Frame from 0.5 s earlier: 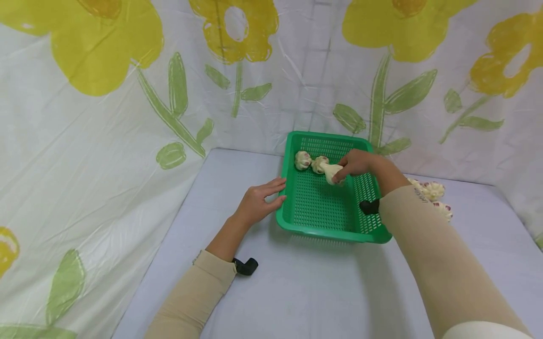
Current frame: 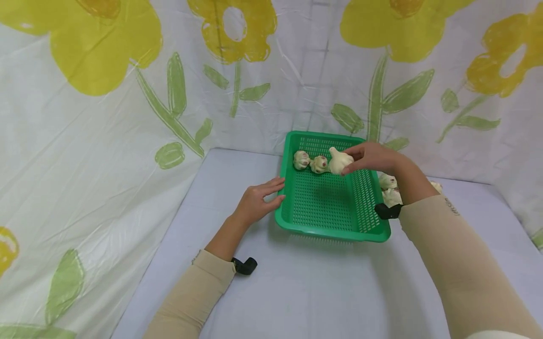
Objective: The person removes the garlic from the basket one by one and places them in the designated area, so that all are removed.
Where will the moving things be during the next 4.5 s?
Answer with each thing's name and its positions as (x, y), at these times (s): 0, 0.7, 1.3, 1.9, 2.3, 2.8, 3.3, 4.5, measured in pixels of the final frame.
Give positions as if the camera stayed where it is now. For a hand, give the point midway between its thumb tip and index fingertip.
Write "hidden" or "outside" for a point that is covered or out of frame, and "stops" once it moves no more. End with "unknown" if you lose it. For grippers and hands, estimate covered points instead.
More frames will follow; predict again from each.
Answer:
white garlic bulb: (340, 163) (384, 171) (408, 194) (407, 205) (406, 207) (406, 207) (402, 212) (398, 218)
right hand: (336, 165) (382, 172) (405, 192) (408, 204) (404, 207) (404, 207) (400, 212) (395, 217)

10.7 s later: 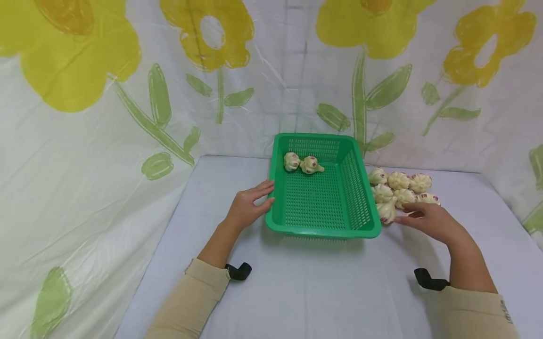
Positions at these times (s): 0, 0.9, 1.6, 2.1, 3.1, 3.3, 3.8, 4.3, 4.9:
right hand: (395, 213) (388, 183) (347, 152) (322, 154) (308, 159) (307, 160) (305, 164) (304, 163) (305, 158)

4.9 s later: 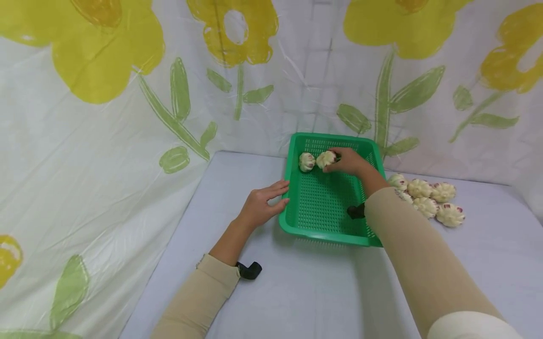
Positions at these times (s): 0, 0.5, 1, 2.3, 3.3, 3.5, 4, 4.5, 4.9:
white garlic bulb: (326, 160) (332, 151) (352, 143) (440, 201) (439, 224) (438, 224) (431, 225) stops
right hand: (322, 159) (328, 150) (347, 142) (433, 197) (433, 220) (432, 220) (427, 221) stops

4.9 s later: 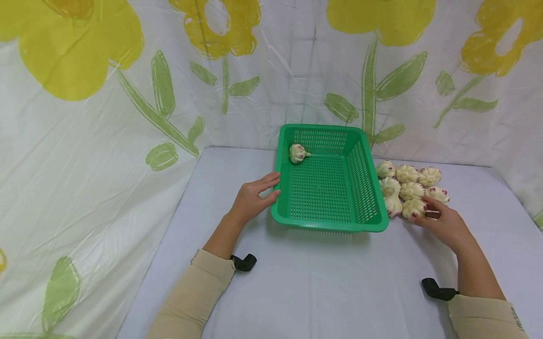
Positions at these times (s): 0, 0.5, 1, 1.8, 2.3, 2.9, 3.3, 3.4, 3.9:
right hand: (412, 206) (418, 206) (418, 192) (354, 164) (314, 163) (295, 155) stops

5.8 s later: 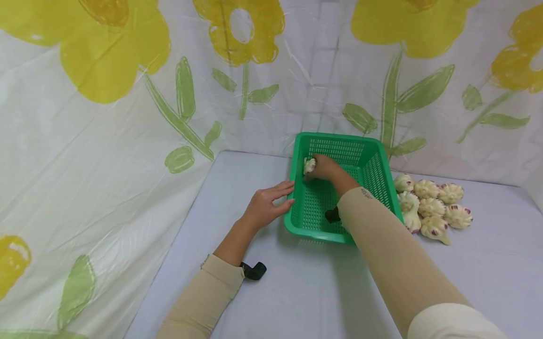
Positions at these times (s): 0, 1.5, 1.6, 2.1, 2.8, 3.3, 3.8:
white garlic bulb: (310, 167) (314, 163) (315, 163) (317, 158) (332, 143) (364, 141) (413, 155)
right hand: (306, 167) (310, 163) (310, 163) (312, 158) (326, 143) (358, 140) (406, 153)

